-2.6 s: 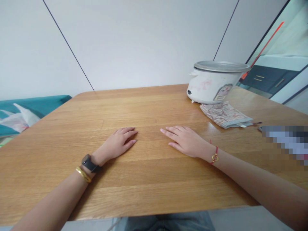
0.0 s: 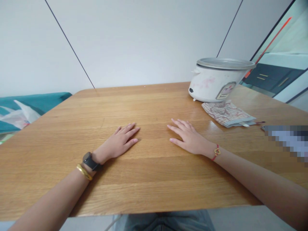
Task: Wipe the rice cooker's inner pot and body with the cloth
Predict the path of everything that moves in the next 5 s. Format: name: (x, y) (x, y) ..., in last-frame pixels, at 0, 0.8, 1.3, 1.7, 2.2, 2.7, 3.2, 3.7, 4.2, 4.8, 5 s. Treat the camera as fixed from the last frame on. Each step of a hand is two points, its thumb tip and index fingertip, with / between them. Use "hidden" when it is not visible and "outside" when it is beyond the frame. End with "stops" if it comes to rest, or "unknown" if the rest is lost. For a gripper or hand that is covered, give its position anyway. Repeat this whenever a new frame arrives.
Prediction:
right hand: (171, 139)/(167, 127) (176, 137)/(173, 125) (174, 140)/(170, 127) unknown

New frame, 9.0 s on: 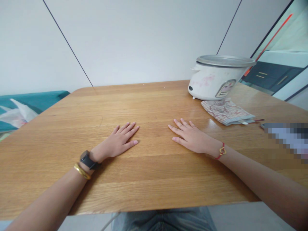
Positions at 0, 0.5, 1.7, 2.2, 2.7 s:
white rice cooker: (218, 78) (218, 78) (218, 78) (218, 76) (205, 72)
right hand: (173, 139)/(168, 126) (173, 139)/(169, 126) (265, 58)/(242, 67) (263, 55)/(230, 68) (246, 53)/(224, 66)

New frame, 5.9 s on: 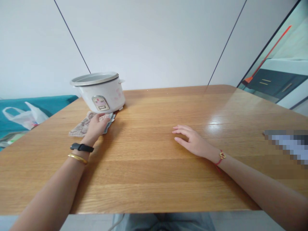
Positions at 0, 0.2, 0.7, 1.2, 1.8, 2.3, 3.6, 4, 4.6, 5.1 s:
right hand: (177, 138)/(172, 134) (180, 132)/(177, 129) (182, 130)/(179, 128) (182, 130)/(179, 128) (182, 129)/(186, 117) (182, 129)/(181, 123) (181, 129)/(179, 130) stops

